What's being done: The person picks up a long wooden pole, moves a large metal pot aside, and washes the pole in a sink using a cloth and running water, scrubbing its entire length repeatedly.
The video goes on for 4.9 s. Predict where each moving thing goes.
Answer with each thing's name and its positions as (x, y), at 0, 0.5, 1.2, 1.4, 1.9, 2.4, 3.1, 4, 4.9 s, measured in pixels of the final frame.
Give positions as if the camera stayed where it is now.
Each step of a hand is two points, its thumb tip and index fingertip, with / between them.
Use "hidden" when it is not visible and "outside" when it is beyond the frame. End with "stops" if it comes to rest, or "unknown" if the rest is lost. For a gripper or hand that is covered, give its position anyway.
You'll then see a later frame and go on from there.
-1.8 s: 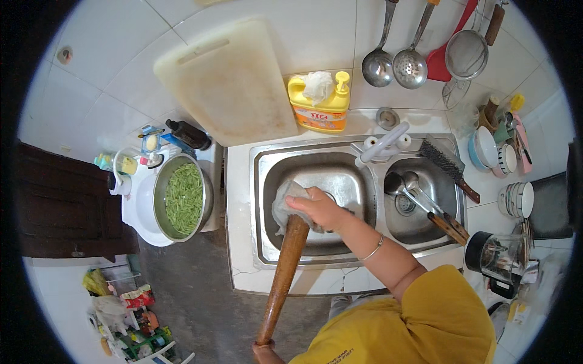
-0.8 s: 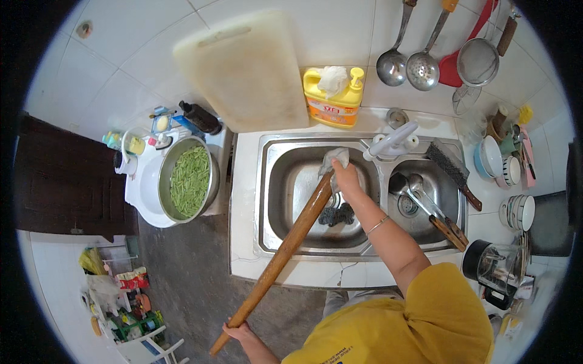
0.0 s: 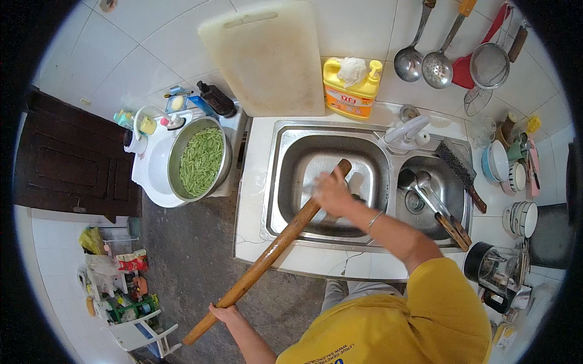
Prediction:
long wooden pole: (271, 253) (273, 249) (256, 263) (249, 260) (266, 250) (270, 251) (269, 250) (274, 246) (272, 245)
gray dishcloth: (322, 185) (311, 190) (292, 234) (313, 220) (309, 190) (307, 196) (315, 192) (312, 210) (341, 173)
left hand: (208, 303)/(215, 300) (216, 298)/(223, 297) (203, 286)/(209, 283) (202, 277)/(208, 276) (215, 276)/(224, 274) (219, 283)/(225, 282) (214, 283)/(221, 281) (217, 287)/(224, 285) (214, 283)/(222, 282)
right hand: (315, 196)/(311, 190) (308, 204)/(309, 187) (296, 237)/(298, 227) (321, 228)/(310, 213) (321, 186)/(317, 179) (317, 197)/(312, 189) (327, 193)/(328, 190) (317, 209)/(308, 200) (346, 179)/(340, 164)

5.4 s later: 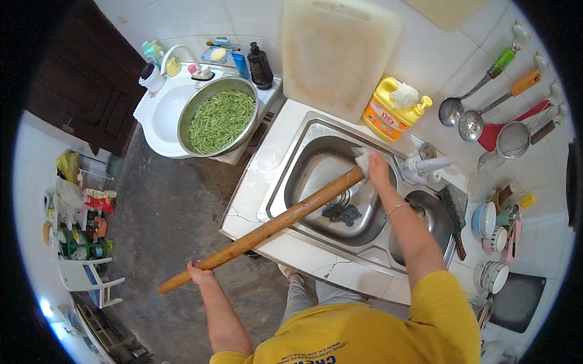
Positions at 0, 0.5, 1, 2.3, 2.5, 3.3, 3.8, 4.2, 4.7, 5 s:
long wooden pole: (267, 230) (258, 237) (263, 233) (271, 229) (271, 228) (274, 227) (272, 230) (279, 229) (276, 221) (273, 232)
gray dishcloth: (363, 160) (384, 153) (378, 155) (359, 180) (360, 181) (352, 167) (348, 170) (351, 174) (290, 206) (352, 178)
left hand: (188, 262)/(193, 263) (201, 259)/(200, 269) (204, 264)/(204, 269) (195, 265)/(199, 267) (196, 266)/(200, 268) (197, 267)/(202, 268) (195, 266)/(201, 267) (193, 265)/(199, 268) (198, 263)/(204, 263) (192, 263)/(197, 267)
right hand: (370, 155)/(369, 156) (389, 150)/(390, 149) (377, 149)/(367, 151) (364, 166)/(362, 171) (361, 175)/(356, 173) (353, 164)/(371, 156) (360, 158)/(361, 153) (364, 158)/(372, 156) (302, 186)/(313, 189) (361, 162)/(373, 165)

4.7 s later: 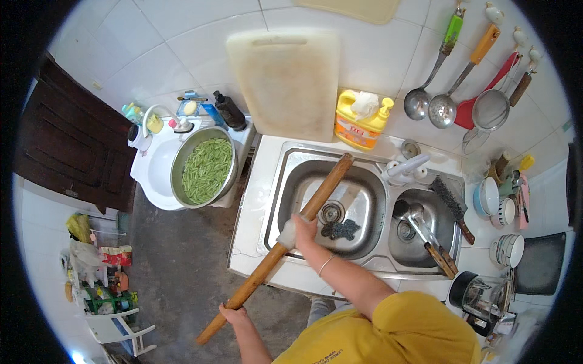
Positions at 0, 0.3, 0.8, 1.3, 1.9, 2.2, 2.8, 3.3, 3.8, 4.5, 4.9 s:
long wooden pole: (281, 248) (280, 259) (283, 264) (274, 255) (263, 240) (253, 269) (293, 195) (384, 15) (286, 149) (265, 204) (263, 220)
gray dishcloth: (290, 233) (341, 192) (351, 198) (293, 237) (258, 248) (326, 196) (272, 235) (395, 10) (297, 180) (315, 205) (313, 208)
left hand: (218, 300)/(224, 299) (213, 301)/(219, 304) (204, 314)/(211, 312) (198, 310)/(205, 305) (182, 318)/(187, 315) (169, 332)/(173, 326) (197, 300)/(201, 292) (220, 255)/(232, 247) (186, 168)/(160, 115) (172, 196)/(174, 196) (170, 227)/(174, 228)
right hand: (296, 211)/(308, 212) (347, 174)/(361, 173) (357, 176)/(357, 174) (297, 218)/(297, 218) (270, 216)/(268, 216) (334, 167)/(332, 169) (274, 193)/(280, 183) outside (284, 177)/(284, 141) (299, 213)/(301, 192) (305, 218)/(303, 201)

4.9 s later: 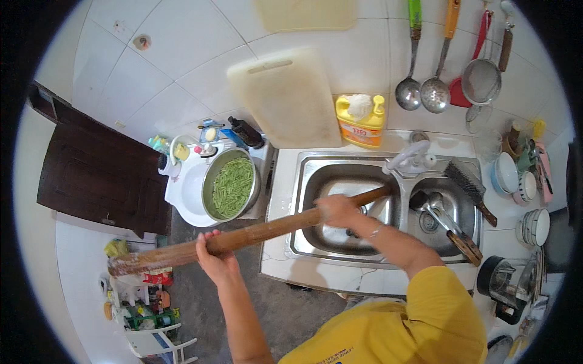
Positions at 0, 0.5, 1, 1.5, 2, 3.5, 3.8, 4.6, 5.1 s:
long wooden pole: (282, 226) (272, 230) (288, 224) (279, 234) (279, 239) (289, 252) (295, 265) (288, 257) (304, 252)
gray dishcloth: (324, 209) (366, 204) (370, 194) (330, 211) (342, 213) (366, 205) (366, 211) (334, 232) (323, 237)
left hand: (200, 237)/(204, 238) (189, 246)/(192, 234) (191, 236)/(200, 237) (187, 258)/(202, 244) (187, 279)/(206, 251) (209, 275)/(218, 276) (229, 294)/(233, 291) (279, 269)/(275, 258) (281, 282)/(276, 271)
right hand: (324, 221)/(320, 206) (295, 238)/(285, 210) (356, 210)/(353, 189) (336, 215)/(325, 208) (333, 214)/(334, 215) (370, 215)/(363, 200) (374, 212)/(364, 205) (340, 235)/(333, 220) (328, 239)/(321, 231)

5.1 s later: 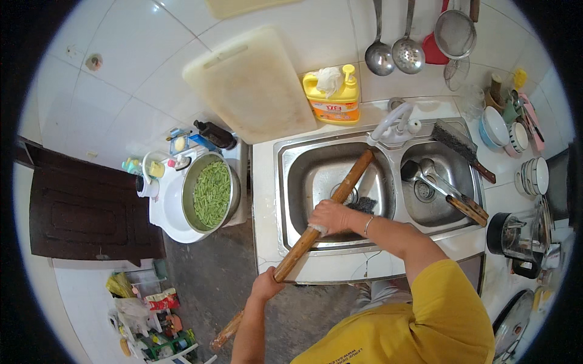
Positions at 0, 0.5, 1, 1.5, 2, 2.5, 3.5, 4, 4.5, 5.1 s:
long wooden pole: (301, 248) (316, 260) (322, 266) (321, 265) (306, 265) (315, 261) (322, 266) (318, 270) (326, 273) (332, 270)
gray dishcloth: (318, 227) (344, 177) (326, 228) (337, 215) (343, 172) (339, 154) (350, 159) (353, 160) (338, 203) (345, 158)
left hand: (283, 284)/(275, 273) (308, 300)/(305, 289) (318, 303)/(315, 293) (318, 302)/(314, 289) (295, 311)/(286, 298) (304, 317)/(293, 307) (312, 324)/(303, 316) (302, 321)/(291, 313) (315, 328)/(306, 319) (320, 338)/(316, 327)
right hand: (323, 228)/(314, 221) (342, 186)/(346, 178) (326, 244)/(326, 223) (331, 228)/(333, 208) (334, 191)/(340, 173) (340, 164)/(339, 156) (345, 173)/(342, 164) (348, 181)/(345, 173) (340, 216)/(332, 209) (351, 161)/(349, 154)

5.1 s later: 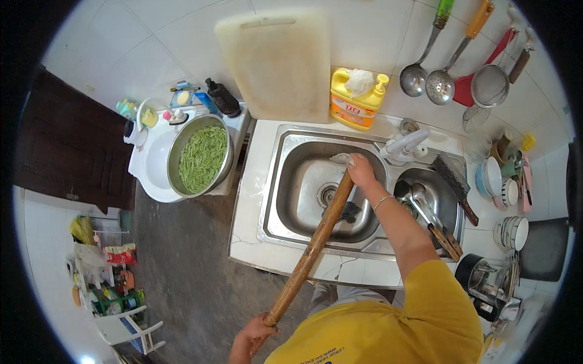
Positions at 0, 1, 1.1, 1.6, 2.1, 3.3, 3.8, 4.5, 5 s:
long wooden pole: (304, 265) (298, 273) (297, 272) (280, 265) (288, 265) (285, 269) (280, 273) (284, 267) (279, 268)
gray dishcloth: (343, 159) (354, 169) (341, 192) (338, 185) (298, 248) (333, 188) (352, 178) (306, 237) (318, 229)
left hand: (277, 330)/(275, 317) (275, 328)/(272, 317) (273, 325)/(268, 315) (259, 302)/(251, 289) (269, 305)/(259, 288) (267, 309)/(259, 299) (259, 308)/(252, 296) (260, 309)/(252, 296) (249, 302)/(243, 294)
right hand: (348, 164)/(348, 157) (345, 181)/(346, 172) (335, 204)/(332, 195) (336, 199)/(334, 188) (301, 258)/(293, 243) (330, 203)/(328, 188) (369, 161)/(353, 164) (306, 238)/(308, 231) (307, 238)/(310, 232)

